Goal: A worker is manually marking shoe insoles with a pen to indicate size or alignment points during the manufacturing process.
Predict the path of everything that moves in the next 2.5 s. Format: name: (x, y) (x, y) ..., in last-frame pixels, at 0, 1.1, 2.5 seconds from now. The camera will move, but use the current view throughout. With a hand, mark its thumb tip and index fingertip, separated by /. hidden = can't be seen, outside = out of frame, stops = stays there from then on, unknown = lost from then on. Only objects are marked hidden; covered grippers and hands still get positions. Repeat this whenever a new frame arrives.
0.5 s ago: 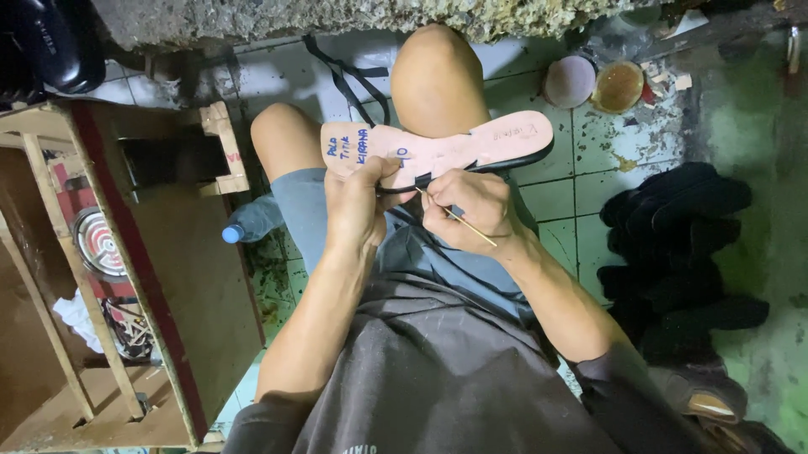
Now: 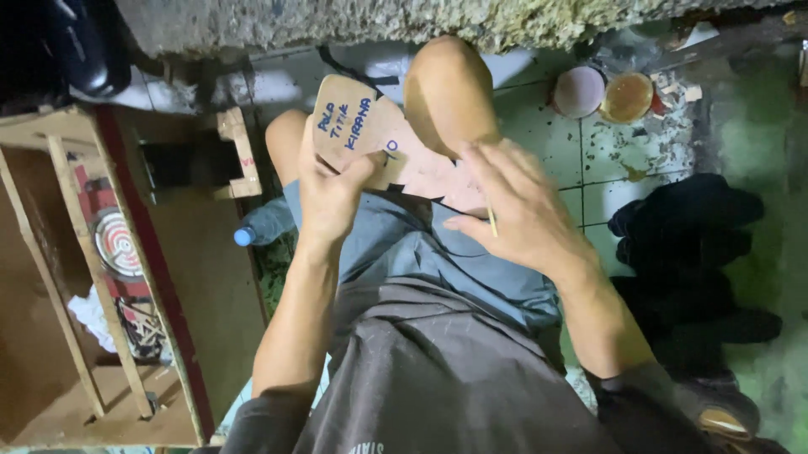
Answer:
cardboard insole template with blue writing: (407, 158) (444, 98) (412, 141)
thin yellow pen refill: (490, 214) (506, 205) (478, 202)
black shoe sole: (401, 187) outside outside
black shoe sole: hidden outside (422, 129)
left hand: (376, 151)/(354, 112) outside (439, 226)/(430, 150)
right hand: (447, 213)/(456, 147) (458, 202)/(493, 141) (445, 213)/(458, 159)

